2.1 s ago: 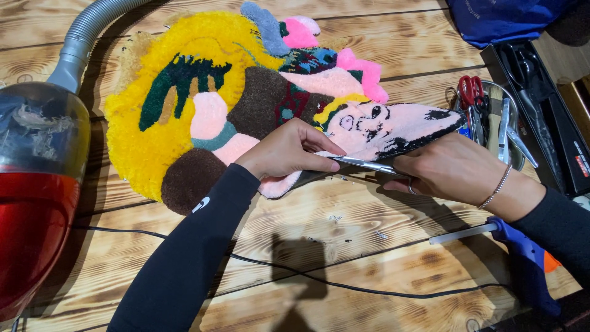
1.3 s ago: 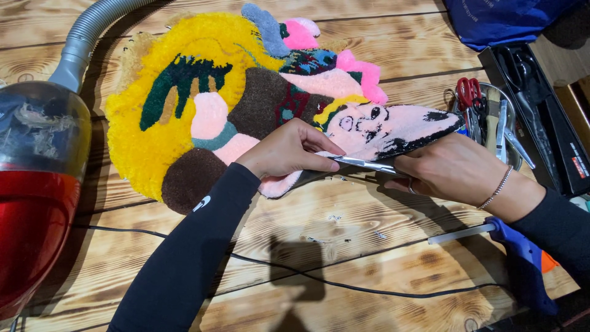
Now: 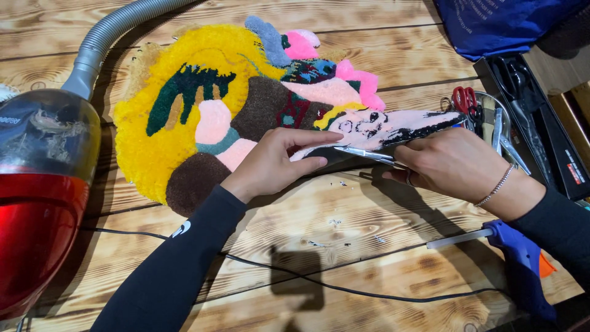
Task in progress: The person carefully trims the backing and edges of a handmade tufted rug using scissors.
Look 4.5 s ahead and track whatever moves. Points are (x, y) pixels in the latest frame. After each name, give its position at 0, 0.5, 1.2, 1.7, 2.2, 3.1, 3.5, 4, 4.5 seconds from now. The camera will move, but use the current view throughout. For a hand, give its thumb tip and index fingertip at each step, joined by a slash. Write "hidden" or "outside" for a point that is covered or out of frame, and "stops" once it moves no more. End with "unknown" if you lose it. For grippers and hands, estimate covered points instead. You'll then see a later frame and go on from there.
left hand: (326, 164)/(339, 137) (326, 164)/(339, 143) (325, 166)/(340, 146) stops
right hand: (391, 179)/(408, 162) (396, 174)/(412, 159) (396, 186)/(410, 161) (395, 183)/(409, 164) (391, 189)/(410, 164) (391, 193)/(408, 165) (397, 185)/(410, 166) (399, 183)/(410, 166) (392, 193)/(411, 166)

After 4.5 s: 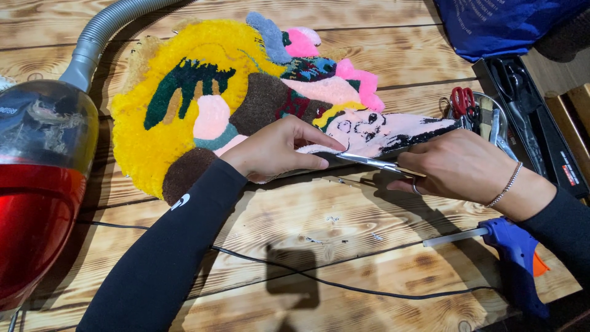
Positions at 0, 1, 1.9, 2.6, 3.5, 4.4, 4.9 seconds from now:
silver metal scissors: (381, 165) (380, 163) (379, 160) (381, 163) (390, 155) (382, 170) (382, 171)
right hand: (392, 194)/(411, 167) (390, 188)/(411, 167) (394, 181)/(411, 165) (390, 188)/(408, 165) (401, 198)/(445, 181) (395, 205)/(421, 178) (398, 205)/(423, 180)

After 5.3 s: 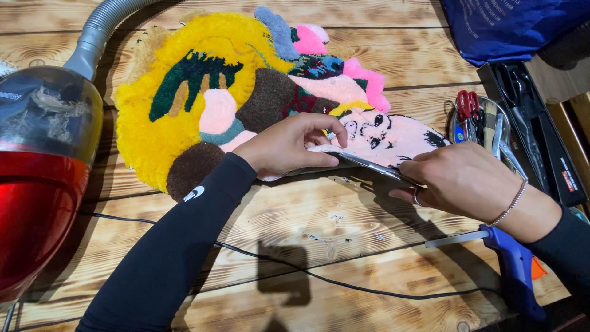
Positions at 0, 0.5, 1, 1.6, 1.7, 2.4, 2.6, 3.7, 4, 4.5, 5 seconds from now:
right hand: (393, 202)/(417, 181) (394, 187)/(412, 176) (388, 200)/(415, 180) (393, 207)/(418, 185) (392, 207)/(419, 185) (392, 214)/(426, 192) (390, 214)/(425, 191) (390, 210)/(421, 188) (390, 209)/(419, 186) (390, 206)/(418, 186) (388, 205)/(414, 184)

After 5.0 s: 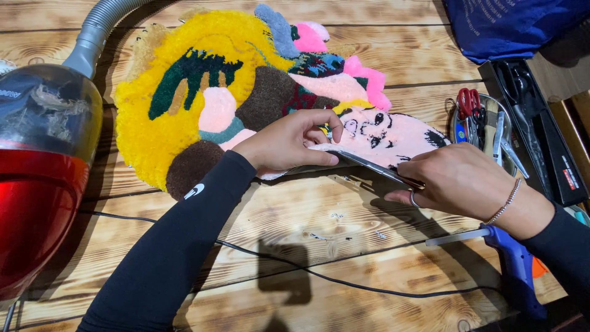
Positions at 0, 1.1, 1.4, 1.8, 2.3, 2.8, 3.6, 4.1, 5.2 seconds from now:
colorful tufted rug: (263, 104) (263, 103) (265, 103) (266, 105) (264, 125) (262, 126) (264, 124) stops
silver metal scissors: (380, 170) (344, 137) (371, 96) (375, 95) (406, 170) (393, 186) (392, 190) (389, 189) (386, 189)
left hand: (337, 166)/(336, 144) (332, 163)/(333, 130) (333, 170)/(331, 141) (330, 175)/(325, 154) (341, 175)/(352, 148) (335, 175)/(351, 157) (336, 179)/(353, 164) (336, 177)/(352, 163) (334, 178)/(348, 164)
right hand: (388, 203)/(415, 182) (341, 162)/(346, 142) (359, 128)/(356, 115) (378, 142)/(376, 142) (420, 218)/(429, 179) (412, 229)/(423, 199) (405, 228)/(427, 205) (401, 224)/(404, 199) (396, 224)/(412, 207)

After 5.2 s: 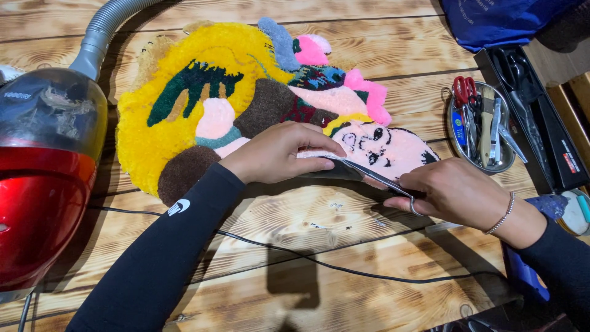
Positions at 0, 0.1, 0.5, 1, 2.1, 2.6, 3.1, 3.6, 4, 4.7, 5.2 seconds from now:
left hand: (329, 168)/(342, 155) (329, 168)/(342, 155) (330, 170)/(343, 156) (328, 172)/(341, 157) (329, 171)/(340, 156) (331, 171)/(341, 158) (330, 171)/(340, 158) (330, 171)/(342, 155) (331, 170)/(330, 152) stops
right hand: (389, 211)/(405, 194) (389, 211)/(408, 193) (389, 215)/(401, 190) (391, 211)/(410, 191) (390, 212)/(403, 188) (395, 207)/(411, 183) (393, 197)/(415, 182) (389, 206)/(413, 185) (388, 201)/(412, 181) (389, 199)/(412, 180) (395, 196)/(414, 181)

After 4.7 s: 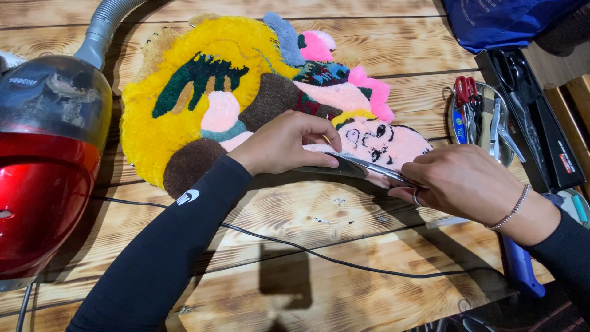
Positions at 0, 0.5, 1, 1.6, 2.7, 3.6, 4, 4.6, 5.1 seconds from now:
silver metal scissors: (381, 171) (381, 171) (382, 172) (381, 170) (380, 170) (369, 144) (353, 118) (370, 94) (345, 136)
left hand: (334, 166)/(336, 149) (335, 170)/(335, 154) (335, 169)/(335, 154) (334, 169)/(336, 154) (334, 172)/(335, 157) (327, 177)/(331, 146) (330, 178)/(327, 143) (330, 178)/(324, 145) (324, 175)/(324, 142)
right hand: (393, 198)/(416, 181) (398, 196)/(418, 181) (394, 200)/(410, 180) (398, 203)/(415, 179) (407, 193)/(412, 176) (361, 178)/(362, 164) (345, 149)/(353, 154) (355, 120)/(354, 120) (347, 165)/(352, 151)

